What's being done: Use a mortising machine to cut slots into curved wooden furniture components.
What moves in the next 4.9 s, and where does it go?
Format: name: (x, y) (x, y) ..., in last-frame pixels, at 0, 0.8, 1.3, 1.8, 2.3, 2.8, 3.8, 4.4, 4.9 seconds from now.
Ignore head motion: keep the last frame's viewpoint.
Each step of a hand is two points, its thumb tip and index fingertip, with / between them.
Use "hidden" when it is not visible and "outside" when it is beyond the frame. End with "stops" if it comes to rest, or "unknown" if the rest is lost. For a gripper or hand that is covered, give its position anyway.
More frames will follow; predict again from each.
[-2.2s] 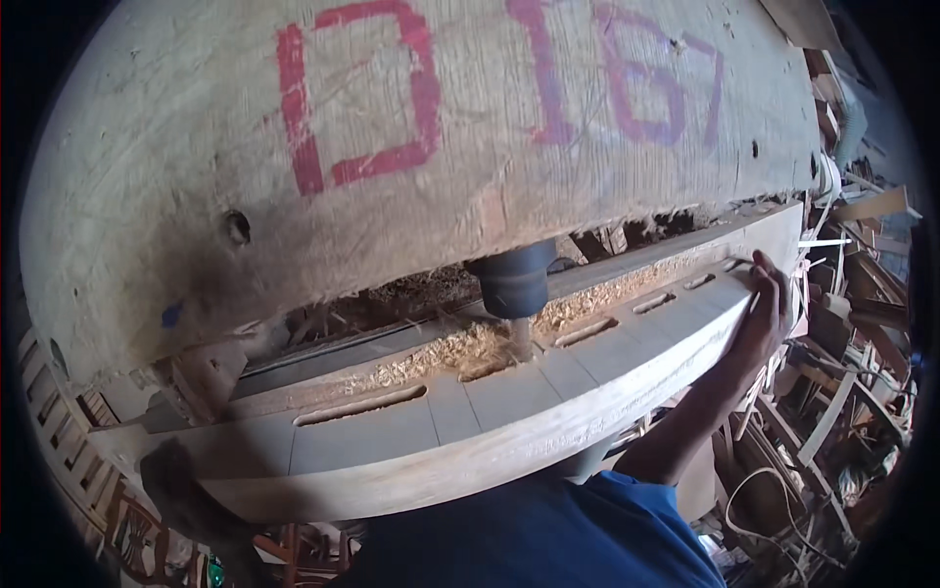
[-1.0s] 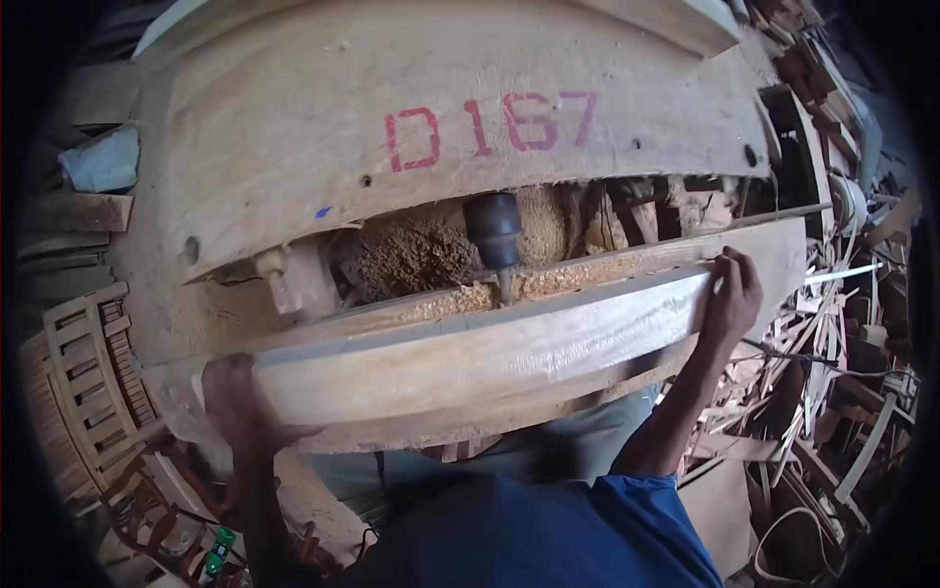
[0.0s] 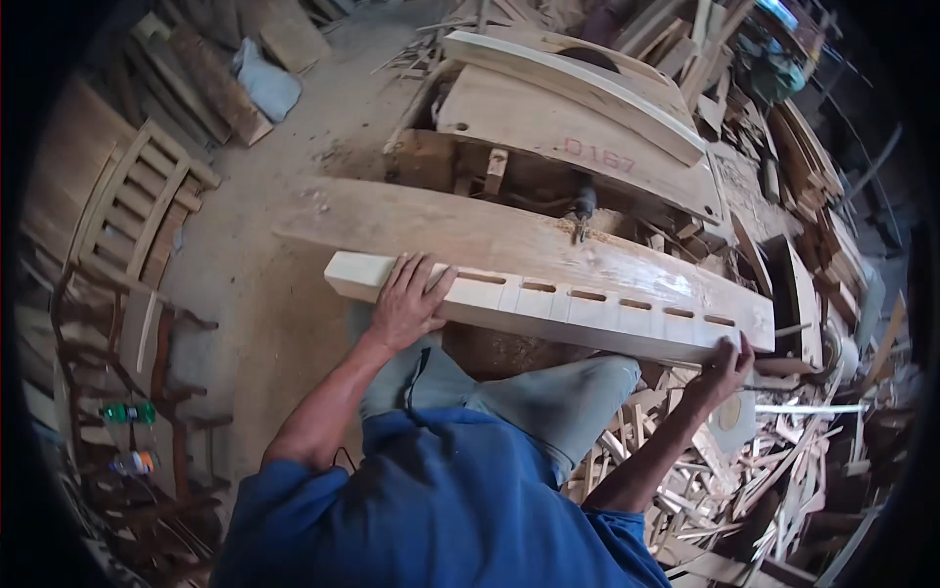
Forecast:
curved wooden rail with row of slots: (536, 306) (485, 345) (314, 388) (286, 484) hidden hidden hidden hidden hidden
curved wooden rail with pencil marks: (585, 84) (585, 84) (585, 84) (585, 84) (585, 84) (585, 84) (583, 127) (436, 221) (512, 302)
left hand: (441, 322)/(456, 269) (390, 342)/(357, 317) (333, 440)/(296, 431) (315, 522)/(285, 528) (255, 493)/(229, 500) (480, 132)/(493, 93) (560, 147)/(554, 99) (395, 173)/(413, 160) (464, 275)/(460, 288)
right hand: (727, 342)/(738, 335) (821, 391)/(843, 348) unknown

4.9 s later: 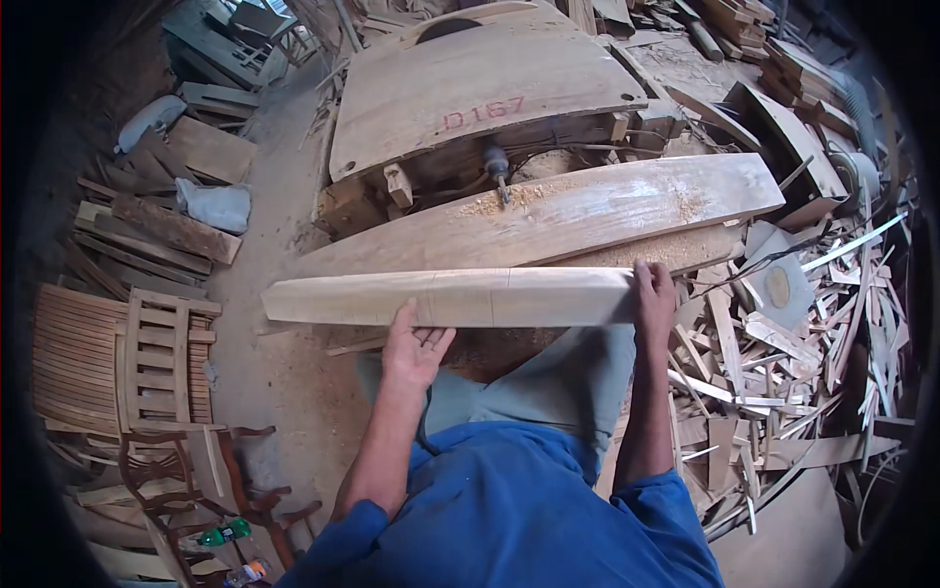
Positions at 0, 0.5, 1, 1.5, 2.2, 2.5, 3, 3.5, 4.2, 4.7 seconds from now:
curved wooden rail with pencil marks: (463, 297) (461, 289) (472, 261) (487, 236) (485, 225) (483, 227) (484, 223) (486, 213) (493, 211) (494, 226)
left hand: (406, 295)/(421, 304) (399, 319)/(366, 266) (400, 312)/(380, 258) (400, 275)/(384, 236) (398, 264)/(379, 230) (398, 266)/(378, 233) (397, 266)/(376, 234) (397, 264)/(373, 233) (403, 282)/(375, 237) (404, 291)/(379, 235)
right hand: (636, 263)/(635, 268) (634, 261)/(644, 254) (647, 204)/(636, 207) (656, 196)/(647, 198) (656, 195)/(641, 193) (660, 195)/(641, 192) (660, 189)/(640, 186) (656, 177)/(636, 171) (634, 159)/(621, 159) (624, 167)/(617, 167)

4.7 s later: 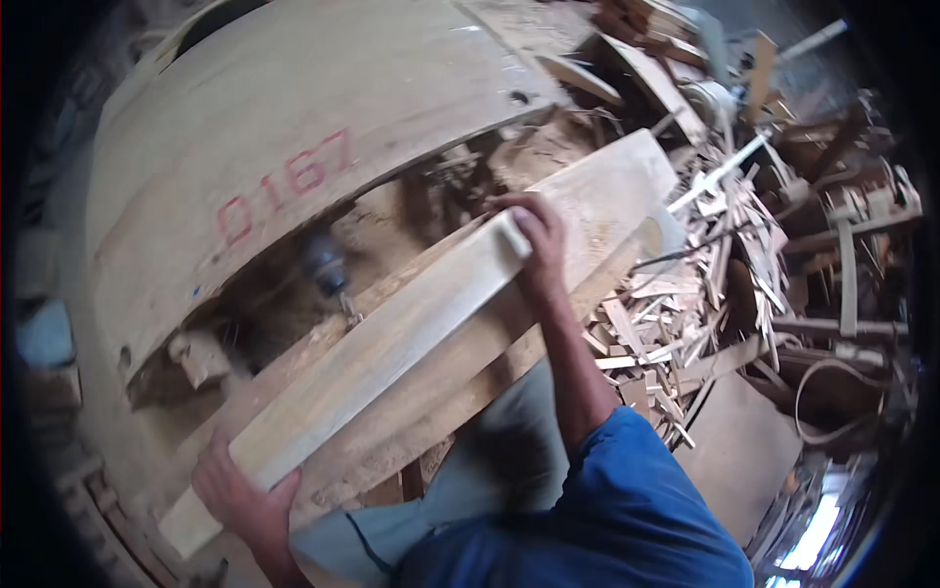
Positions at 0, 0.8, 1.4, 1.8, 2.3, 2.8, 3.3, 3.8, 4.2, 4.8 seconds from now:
curved wooden rail with pencil marks: (360, 367) (387, 398) (397, 399) (400, 400) (396, 400) (392, 392) (381, 374) (387, 392) (382, 399) (386, 401)
left hand: (287, 474)/(217, 432) (328, 438)/(261, 411) (304, 424)/(269, 409) (290, 429)/(266, 412) (298, 427)/(262, 414) (295, 433)/(259, 416) (286, 428)/(255, 415) (312, 428)/(262, 404) (288, 430)/(255, 413) (288, 441)/(256, 422)
right hand: (522, 213)/(504, 207) (618, 211)/(592, 212) (633, 208)/(604, 202) (639, 212)/(606, 202) (630, 221)/(612, 202) (638, 208)/(611, 191) (625, 177)/(586, 168) (639, 226)/(605, 216) (641, 232)/(605, 223) (641, 227)/(609, 214)

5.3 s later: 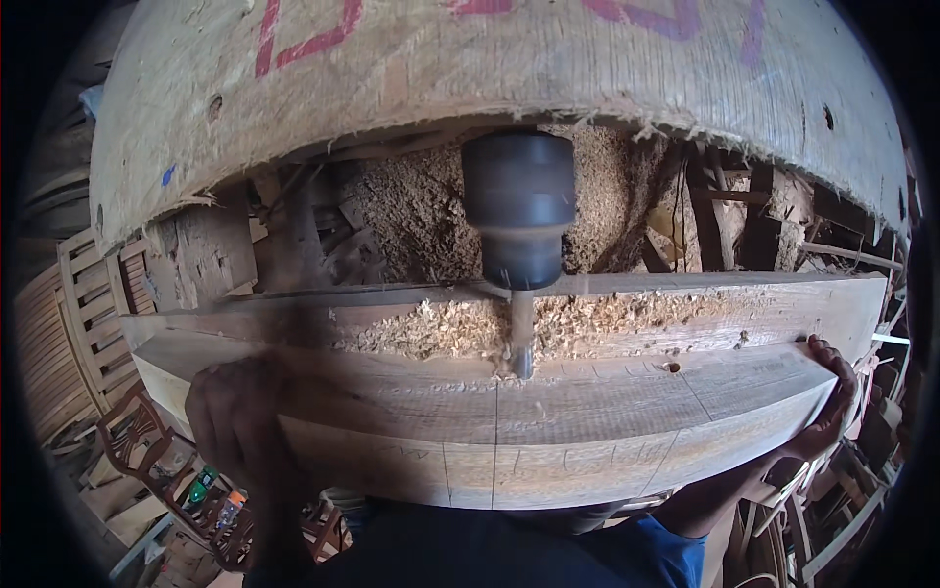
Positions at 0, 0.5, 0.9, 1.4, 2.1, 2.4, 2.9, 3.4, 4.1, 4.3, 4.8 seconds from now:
curved wooden rail with pencil marks: (485, 437) (485, 426) (485, 406) (468, 426) (468, 438) (472, 434) (473, 423) (470, 428) (458, 439) (459, 438) (461, 428)
left hand: (301, 408)/(263, 365) (308, 399)/(264, 365) (343, 408)/(271, 364) (319, 406)/(267, 355) (281, 402)/(255, 364) (262, 394)/(253, 365) (305, 404)/(251, 361) (332, 419)/(265, 359) (280, 401)/(246, 347) (280, 405)/(245, 350) (289, 398)/(241, 352)
right hand: (841, 408)/(833, 357) (849, 381)/(843, 332) (861, 338)/(847, 290) (821, 424)/(810, 383) (830, 418)/(825, 367) (841, 408)/(833, 358) (865, 370)/(847, 320) (837, 395)/(827, 350) (819, 435)/(809, 389) (820, 432)/(814, 382) (835, 405)/(830, 354)

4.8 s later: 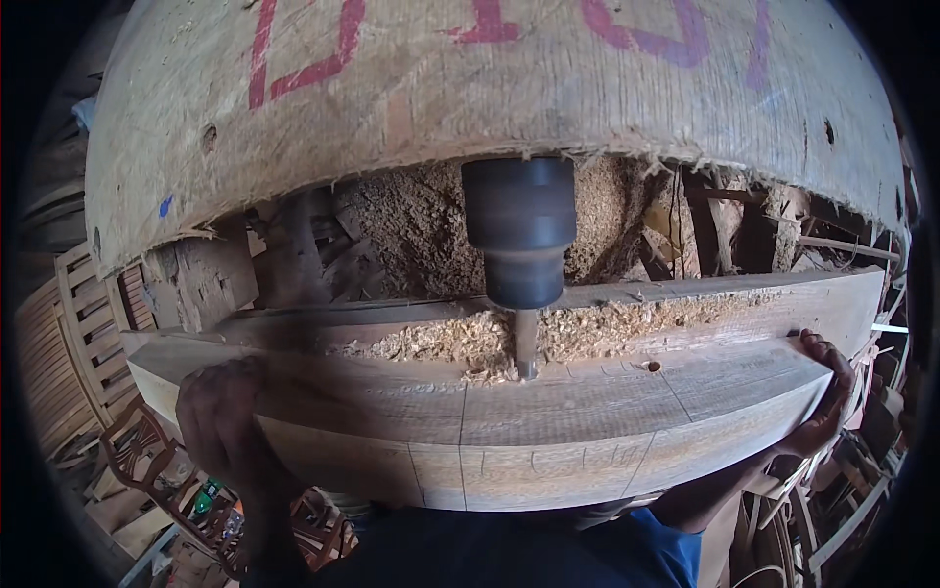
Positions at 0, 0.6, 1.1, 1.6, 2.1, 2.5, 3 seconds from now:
curved wooden rail with pencil marks: (467, 438) (472, 414) (458, 443) (459, 447) (467, 423) (446, 446) (440, 447)
left hand: (296, 414)/(246, 370) (313, 419)/(260, 365) (295, 417)/(254, 363) (263, 412)/(240, 370) (305, 406)/(251, 359) (297, 410)/(243, 360) (277, 403)/(238, 366)
right hand: (834, 401)/(828, 351) (842, 368)/(830, 317) (814, 426)/(808, 380) (826, 417)/(821, 365) (834, 404)/(823, 350) (800, 446)/(794, 398) (816, 437)/(807, 385)

